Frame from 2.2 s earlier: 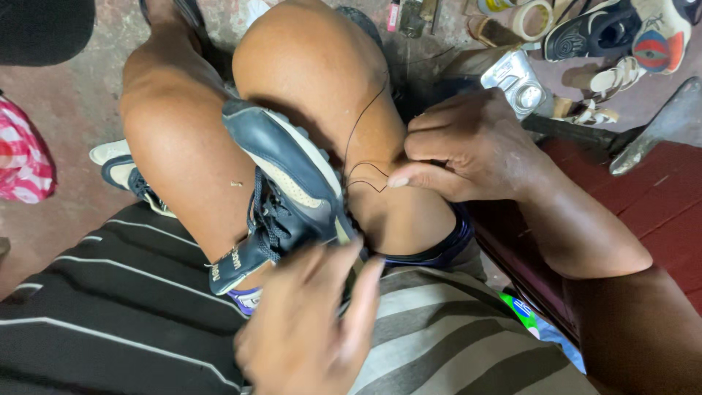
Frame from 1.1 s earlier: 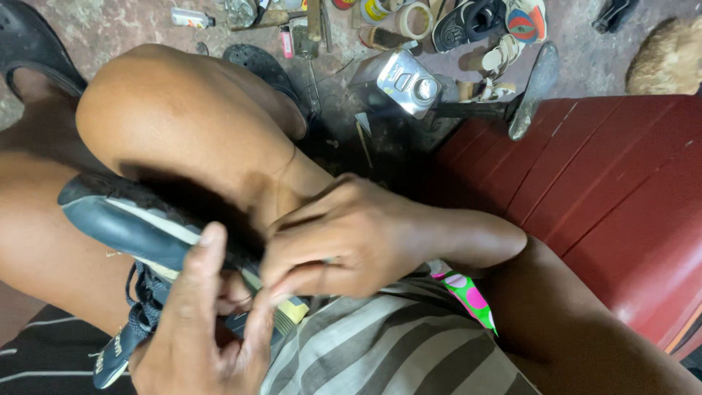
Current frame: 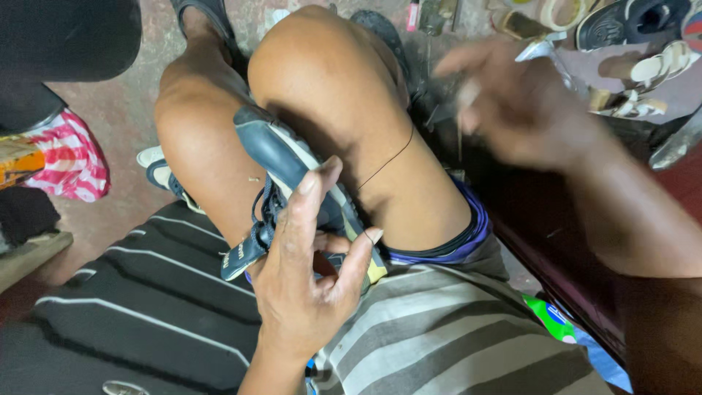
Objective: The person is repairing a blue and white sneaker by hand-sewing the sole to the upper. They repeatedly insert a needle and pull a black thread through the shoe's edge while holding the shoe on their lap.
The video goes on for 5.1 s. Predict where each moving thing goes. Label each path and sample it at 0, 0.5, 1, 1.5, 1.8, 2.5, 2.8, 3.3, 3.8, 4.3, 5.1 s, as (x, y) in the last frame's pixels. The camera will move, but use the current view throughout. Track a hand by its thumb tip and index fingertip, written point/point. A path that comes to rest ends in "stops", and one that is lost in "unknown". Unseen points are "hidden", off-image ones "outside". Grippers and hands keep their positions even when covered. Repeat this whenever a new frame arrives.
blue and white sneaker: (298, 203) (311, 215) (305, 210) (306, 208) (306, 204) (308, 217) (305, 220) (308, 196) (315, 200) (272, 245) (275, 271)
wooden-handled sewing awl: (469, 99) (419, 174) (394, 196) (384, 190) (383, 193) (382, 196) (431, 174) (329, 238) (358, 220) (441, 153) (280, 270)
black thread: (389, 161) (378, 177) (375, 175) (384, 163) (379, 168) (397, 146) (376, 195) (369, 119) (369, 121) (376, 143) (402, 123)
left hand: (370, 232)/(302, 173) (303, 297)/(295, 299) (302, 258)/(304, 265) (239, 289)/(240, 296) (295, 279)/(285, 260) (314, 249)/(303, 229) (319, 260)/(316, 243) (333, 249)/(334, 239) (365, 283)/(348, 247) (243, 310)/(264, 252) (229, 326)/(264, 245)
right hand: (490, 82)/(462, 74) (408, 175)/(379, 154) (353, 241)/(355, 169) (343, 229)/(348, 164) (339, 228)/(348, 160) (361, 233)/(351, 168) (389, 196)/(401, 191) (284, 223)/(314, 211) (310, 216)/(330, 212) (458, 102)/(433, 112) (318, 280)/(274, 264)

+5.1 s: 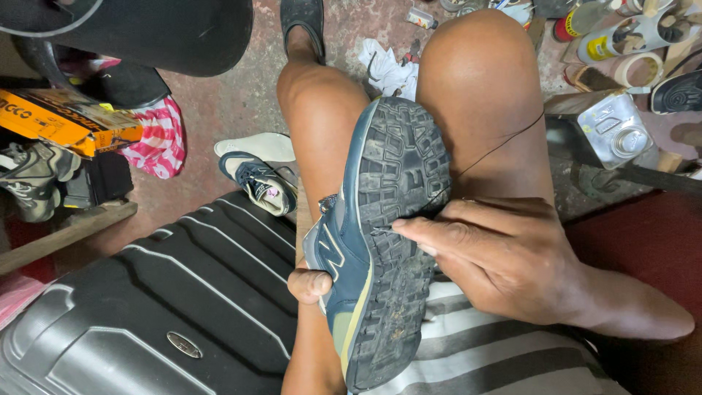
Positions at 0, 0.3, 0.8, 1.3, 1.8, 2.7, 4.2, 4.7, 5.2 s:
blue and white sneaker: (373, 241) (372, 233) (391, 216) (382, 207) (388, 200) (448, 200) (400, 218) (397, 213) (390, 207)
wooden-handled sewing awl: (400, 229) (412, 217) (448, 188) (427, 181) (447, 166) (541, 176) (492, 166) (492, 162) (461, 142)
black thread: (494, 148) (494, 148) (494, 148) (494, 148) (494, 148) (340, 238) hidden hidden (487, 138)
left hand: (325, 282)/(365, 218) (341, 278)/(369, 216) (397, 264)/(398, 236) (392, 255)/(391, 229) (400, 245)/(399, 233) (289, 253)/(272, 230) (389, 224)/(394, 211) (377, 211)/(385, 197) (379, 214)/(375, 194)
right hand: (430, 248)/(403, 219) (453, 237)/(423, 210) (467, 192)/(444, 181) (441, 183)/(425, 175) (437, 174)/(426, 168) (508, 171)/(514, 172) (458, 187)/(452, 182) (459, 178)/(447, 173) (449, 189)/(451, 169)

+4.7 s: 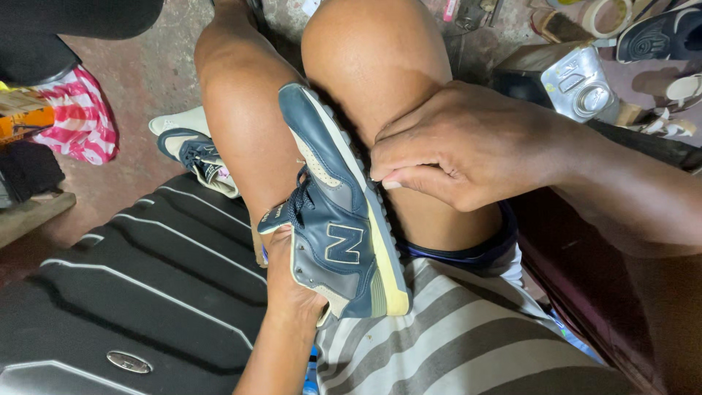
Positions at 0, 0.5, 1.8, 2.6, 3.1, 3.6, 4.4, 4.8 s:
blue and white sneaker: (340, 211) (329, 209) (331, 192) (337, 178) (330, 185) (322, 186) (327, 208) (325, 203)
wooden-handled sewing awl: (428, 167) (395, 142) (457, 151) (476, 191) hidden hidden (435, 177) (402, 176)
black thread: hidden (437, 116) (390, 166) (404, 199) (386, 169) (409, 145) (392, 172) (388, 160)
left hand: (318, 211)/(327, 194) (317, 219)/(312, 196) (347, 230)/(318, 212) (360, 210)/(363, 164) (401, 218)/(343, 122) (400, 211)/(337, 117) (296, 279)/(298, 245) (277, 252)/(277, 275)
right hand: (393, 187)/(380, 181) (384, 197)/(385, 174) (424, 165)/(485, 154) (438, 213)/(437, 203) (435, 134)/(438, 132) (636, 19)/outside (413, 208)/(399, 141) (348, 209)/(359, 135)

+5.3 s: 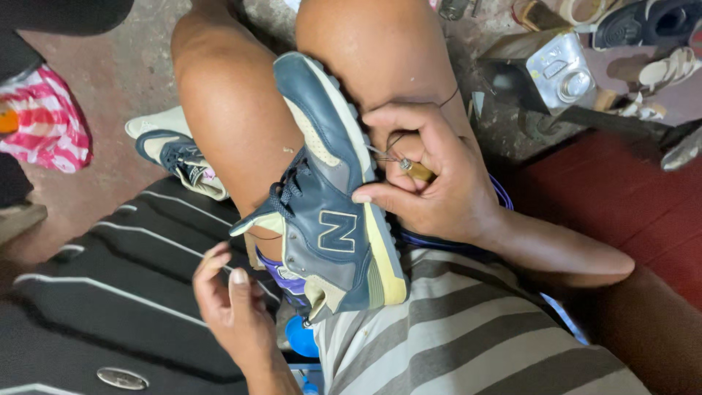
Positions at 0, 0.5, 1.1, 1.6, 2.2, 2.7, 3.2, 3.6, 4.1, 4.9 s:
blue and white sneaker: (331, 192) (334, 195) (339, 190) (351, 181) (354, 180) (343, 189) (337, 197) (338, 196) (338, 194) (306, 222)
wooden-handled sewing awl: (412, 168) (442, 176) (423, 146) (430, 136) (436, 134) (428, 144) (479, 115) (390, 166) (374, 178) (467, 144)
black thread: (391, 148) (388, 154) (395, 150) (289, 231) (271, 242) (398, 145) (413, 140) (419, 63) (396, 65) (430, 104)
left hand: (238, 273)/(231, 264) (334, 239)/(325, 218) (335, 245)/(330, 241) (296, 249)/(262, 237) (244, 258)/(234, 249) (351, 229)/(337, 197) (345, 232)/(329, 221) (349, 223)/(337, 193) (339, 246)/(338, 214) (270, 292)/(285, 226)
right hand: (358, 196)/(373, 118) (413, 215)/(406, 119) (377, 189)/(392, 138) (385, 175)/(405, 140) (387, 170)/(408, 136) (374, 187)/(388, 140) (437, 131)/(444, 140) (356, 188)/(373, 177) (323, 167)/(356, 161) (465, 133)/(447, 123)

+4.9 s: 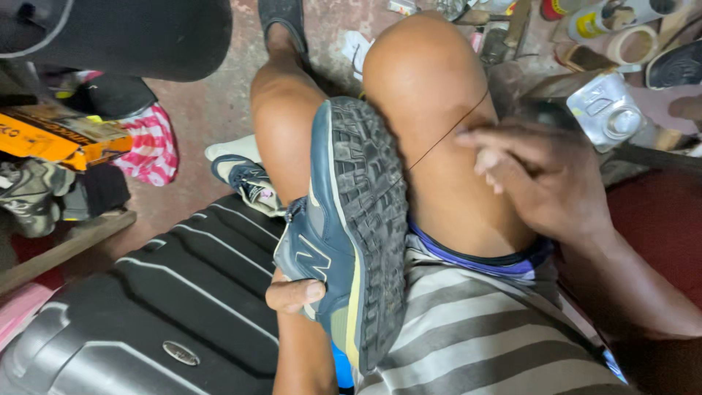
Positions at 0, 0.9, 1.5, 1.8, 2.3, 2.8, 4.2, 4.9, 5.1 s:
blue and white sneaker: (346, 230) (355, 243) (365, 233) (365, 231) (367, 217) (377, 208) (411, 206) (385, 216) (385, 214)
wooden-handled sewing awl: (488, 161) (378, 230) (422, 207) (412, 198) (418, 189) (418, 173) (507, 175) (487, 184) (491, 186)
black thread: (444, 135) (444, 135) (444, 135) (444, 135) (444, 135) (444, 135) (287, 229) (476, 126) (477, 126)
left hand: (309, 288)/(328, 232) (310, 298)/(341, 226) (346, 295)/(359, 255) (360, 282)/(362, 245) (373, 274)/(373, 246) (386, 254)/(382, 213) (332, 253)/(321, 235) (317, 257)/(332, 250) (365, 255)/(379, 241)
right hand: (485, 151)/(470, 143) (410, 235)/(383, 218) (438, 205)/(418, 197) (425, 198)/(408, 191) (451, 198)/(420, 181) (451, 180)/(419, 163) (471, 169)/(474, 166) (450, 185)/(440, 175) (450, 190)/(442, 181)

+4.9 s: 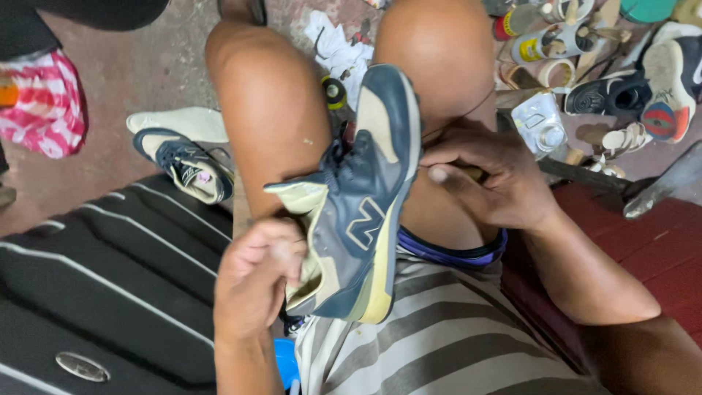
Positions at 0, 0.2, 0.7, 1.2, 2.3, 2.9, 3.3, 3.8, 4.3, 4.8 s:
blue and white sneaker: (362, 200) (364, 197) (357, 194) (349, 201) (340, 197) (390, 150) (394, 164) (373, 172) (384, 159) (385, 146)
wooden-handled sewing awl: (469, 172) (475, 174) (480, 162) (463, 158) (435, 144) (478, 160) (488, 163) (499, 190) (456, 184) (460, 174)
black thread: (466, 113) (461, 115) (444, 115) (440, 111) (411, 126) (409, 165) (467, 103) (421, 189) (422, 202) (409, 187)
left hand: (284, 241)/(302, 235) (337, 241)/(353, 227) (349, 221)/(356, 200) (331, 215)/(343, 197) (319, 218)/(327, 199) (435, 201)/(427, 168) (404, 179)/(405, 171) (375, 210)/(380, 156) (442, 197)/(437, 97) (443, 193)/(432, 92)
right hand: (432, 171)/(423, 161) (434, 176)/(428, 165) (445, 172)/(437, 163) (437, 168)/(426, 160) (411, 165)/(461, 137) (445, 176)/(482, 164) (461, 228)/(445, 164) (465, 202)/(468, 198) (424, 178)/(442, 170) (432, 179)/(444, 145)

